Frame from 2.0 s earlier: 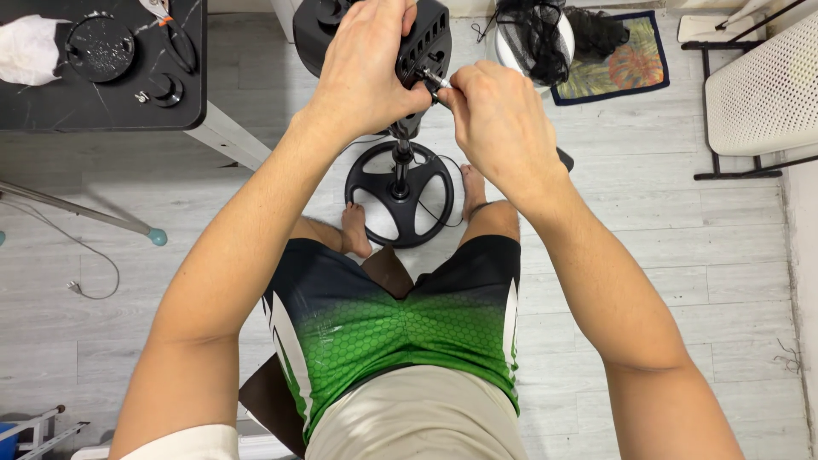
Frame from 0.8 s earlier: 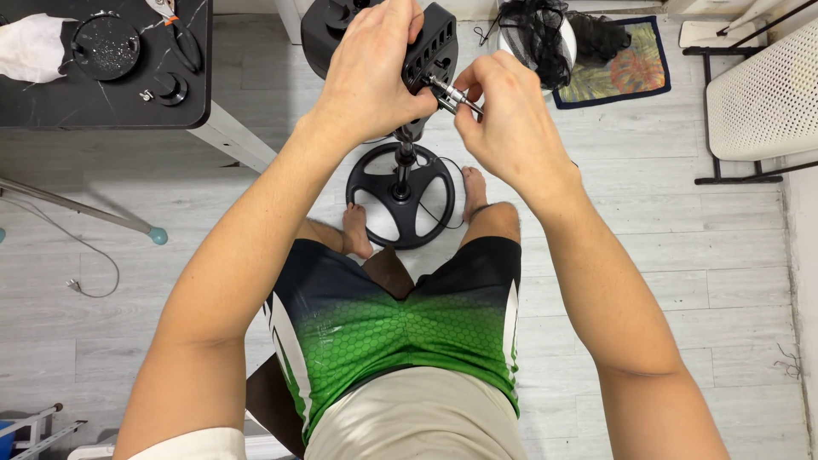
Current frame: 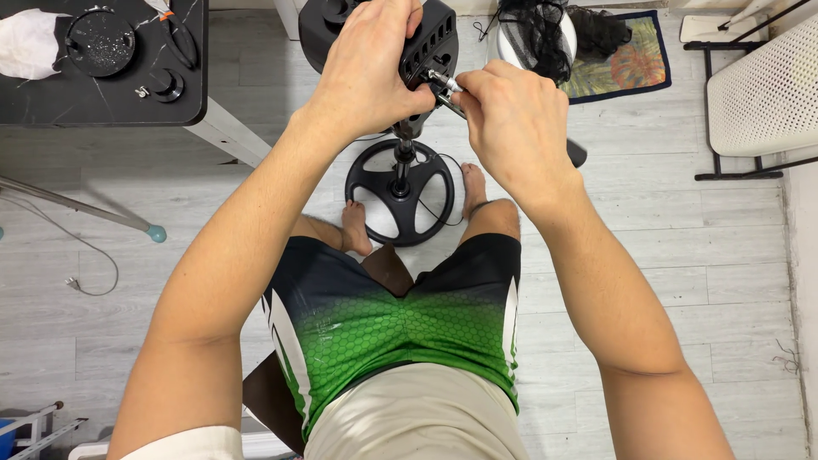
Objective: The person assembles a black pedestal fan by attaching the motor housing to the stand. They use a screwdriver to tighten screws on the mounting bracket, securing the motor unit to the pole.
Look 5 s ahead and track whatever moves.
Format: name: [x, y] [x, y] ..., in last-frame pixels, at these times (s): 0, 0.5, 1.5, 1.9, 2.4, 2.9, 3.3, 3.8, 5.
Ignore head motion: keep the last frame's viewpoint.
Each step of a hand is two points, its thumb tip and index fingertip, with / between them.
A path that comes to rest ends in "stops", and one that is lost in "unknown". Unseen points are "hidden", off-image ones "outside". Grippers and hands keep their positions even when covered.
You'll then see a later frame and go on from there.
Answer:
black-handled screwdriver: [502, 114] [522, 95] [509, 88] [505, 86] [498, 106] [499, 104] [485, 128] [496, 128] [489, 141]
left hand: [424, 88]/[409, 28] [425, 89]/[410, 27] [418, 85]/[398, 29] [414, 85]/[391, 28] [416, 83]/[391, 24] [411, 79]/[387, 22] [407, 83]/[392, 21] [419, 86]/[396, 26] [415, 88]/[403, 20]
right hand: [455, 95]/[464, 87] [473, 95]/[465, 67] [524, 115]/[494, 69] [531, 99]/[515, 74] [499, 102]/[504, 109] [495, 118]/[511, 93] [485, 143]/[487, 130] [494, 138]/[503, 122] [488, 151]/[498, 140]

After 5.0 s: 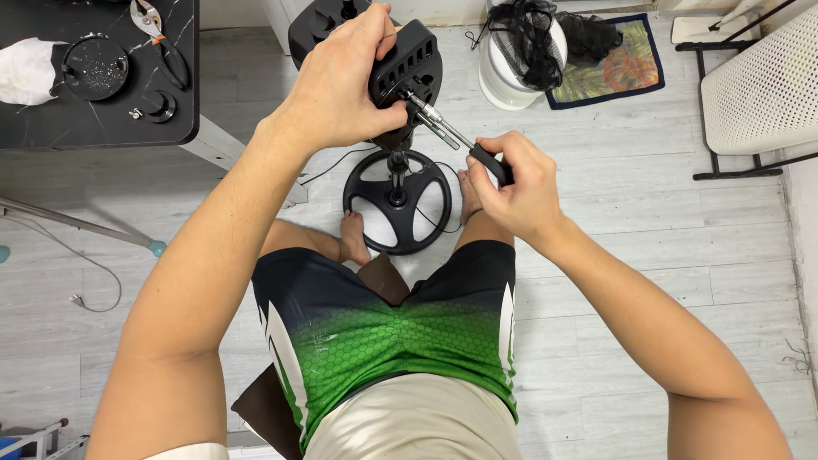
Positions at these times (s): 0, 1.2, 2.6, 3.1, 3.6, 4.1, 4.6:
black-handled screwdriver: [476, 151] [473, 144] [481, 124] [478, 123] [482, 125] stops
left hand: [399, 101]/[383, 38] [397, 92]/[374, 45] [392, 89]/[370, 59] [394, 89]/[371, 57] [395, 90]/[373, 59] [397, 93]/[374, 60] [399, 91]/[379, 57]
right hand: [475, 161]/[484, 149] [477, 138]/[469, 151] [472, 128]/[484, 109] [476, 135]/[478, 113] [482, 128]/[491, 112] [484, 146]/[500, 119] [483, 130]/[488, 109]

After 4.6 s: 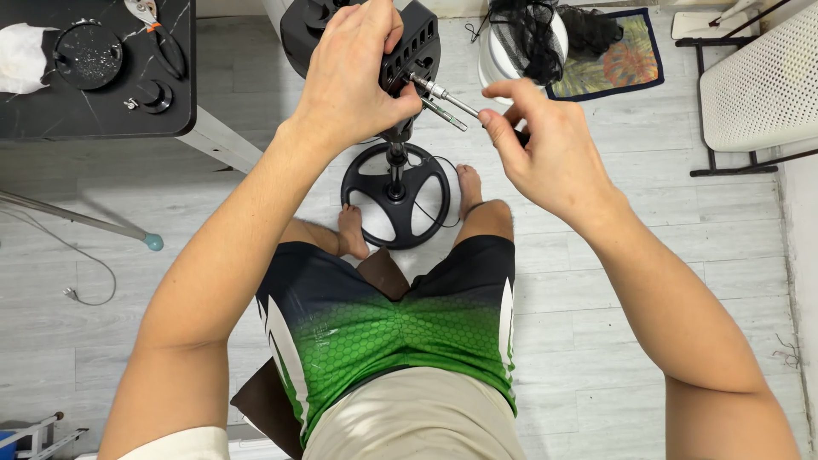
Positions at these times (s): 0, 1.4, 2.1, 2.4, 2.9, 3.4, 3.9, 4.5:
black-handled screwdriver: [487, 119] [484, 129] [479, 130] [480, 131] [479, 125] [478, 132] [491, 152] [422, 59]
black pedestal fan with motor housing: [405, 61] [404, 64] [404, 64] [403, 64] [404, 64] [404, 66] [402, 67] [379, 64]
left hand: [403, 81]/[384, 46] [400, 96]/[385, 42] [385, 57]/[377, 45] [382, 58]/[376, 45] [381, 56]/[377, 42] [383, 55]/[373, 44] [363, 12]/outside [268, 10]/outside
right hand: [488, 121]/[492, 100] [486, 137]/[494, 112] [471, 141]/[480, 134] [477, 119]/[483, 119] [467, 125]/[478, 114] [473, 126]/[473, 135] [467, 163]/[498, 172] [382, 63]/[384, 54]

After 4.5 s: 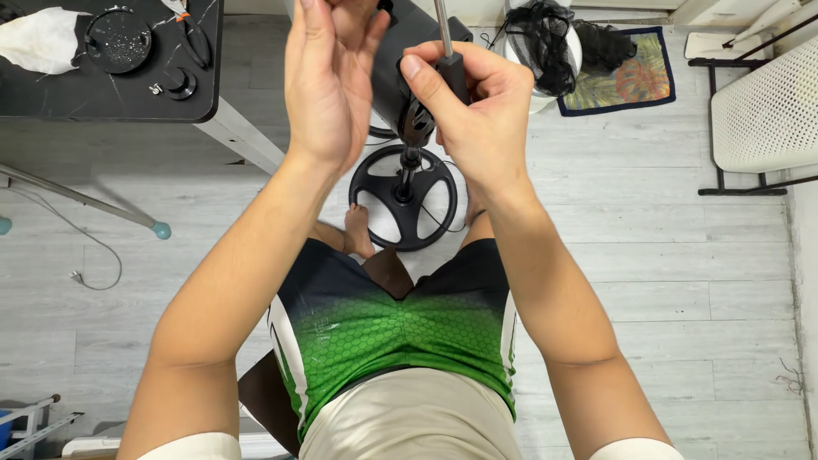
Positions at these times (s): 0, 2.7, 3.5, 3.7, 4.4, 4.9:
black-handled screwdriver: [450, 61] [413, 45] [427, 63] [422, 56] [424, 53] [428, 61]
black pedestal fan with motor housing: [406, 64] [352, 10] [354, 7] [347, 7] [355, 12] [356, 13]
small silver screw: hidden [367, 21] [355, 26] [349, 23] [347, 18] [362, 18]
left hand: [303, 5]/outside [330, 44]/outside [337, 45]/outside [325, 20]/outside [339, 23]/outside [333, 11]/outside
right hand: [411, 63]/[412, 55] [376, 34]/[373, 24] [374, 40]/[367, 33] [371, 37]/[362, 34] [365, 30]/[359, 25] [379, 37]/[377, 34]

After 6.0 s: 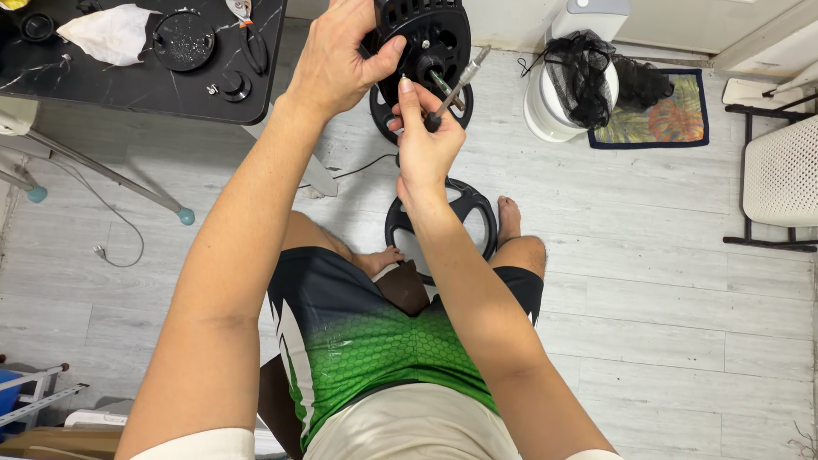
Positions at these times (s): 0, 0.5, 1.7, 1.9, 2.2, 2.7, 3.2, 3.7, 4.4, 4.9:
black-handled screwdriver: [438, 114] [443, 120] [450, 134] [444, 178] [473, 145] [478, 147] [485, 145] [488, 138] [484, 137] [496, 143]
black pedestal fan with motor housing: [421, 45] [431, 49] [436, 47] [431, 48] [434, 44] [437, 45] [441, 47] [442, 47] [451, 52] [453, 49]
small silver screw: [404, 77] [416, 82] [421, 80] [421, 80] [421, 76] [425, 77] [430, 78] [429, 81] [436, 84] [438, 84]
left hand: [403, 45]/[392, 26] [409, 47]/[401, 29] [406, 72]/[400, 34] [403, 72]/[396, 38] [409, 70]/[396, 36] [409, 73]/[394, 40] [413, 72]/[400, 40] [414, 75]/[402, 40] [425, 74]/[414, 41] [425, 76]/[414, 40]
right hand: [406, 88]/[403, 87] [416, 88]/[414, 85] [419, 126]/[414, 117] [437, 188]/[438, 151] [468, 154]/[472, 127] [476, 155]/[481, 129] [480, 152]/[486, 126] [483, 148]/[487, 120] [478, 133]/[494, 148] [490, 144]/[500, 150]

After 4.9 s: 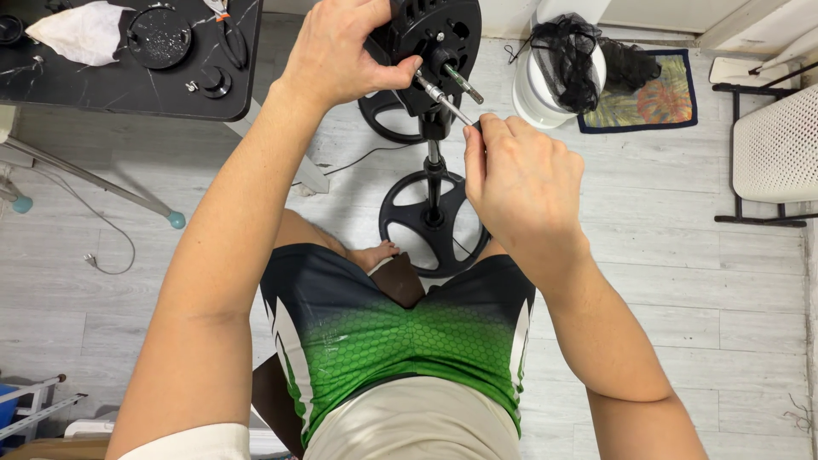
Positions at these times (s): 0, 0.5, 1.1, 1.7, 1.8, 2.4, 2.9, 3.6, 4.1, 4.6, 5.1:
black-handled screwdriver: [478, 129] [479, 128] [482, 126] [481, 127] [481, 127] [483, 127] [483, 125] [464, 131] [468, 126] [463, 119] [431, 129]
left hand: [406, 66]/[392, 30] [409, 67]/[394, 34] [405, 66]/[389, 33] [404, 66]/[391, 33] [404, 66]/[391, 33] [404, 66]/[393, 33] [405, 67]/[393, 34] [400, 59]/[388, 29] [409, 49]/[392, 30] [409, 39]/[389, 24] [423, 42]/[395, 31]
right hand: [472, 130]/[483, 137] [470, 127]/[483, 130] [474, 125]/[488, 128] [473, 128]/[485, 127] [474, 128]/[487, 132] [474, 128]/[487, 132] [475, 126]/[488, 129] [456, 140]/[470, 136] [469, 142]/[475, 126] [481, 152]/[472, 107] [442, 149]/[444, 137]

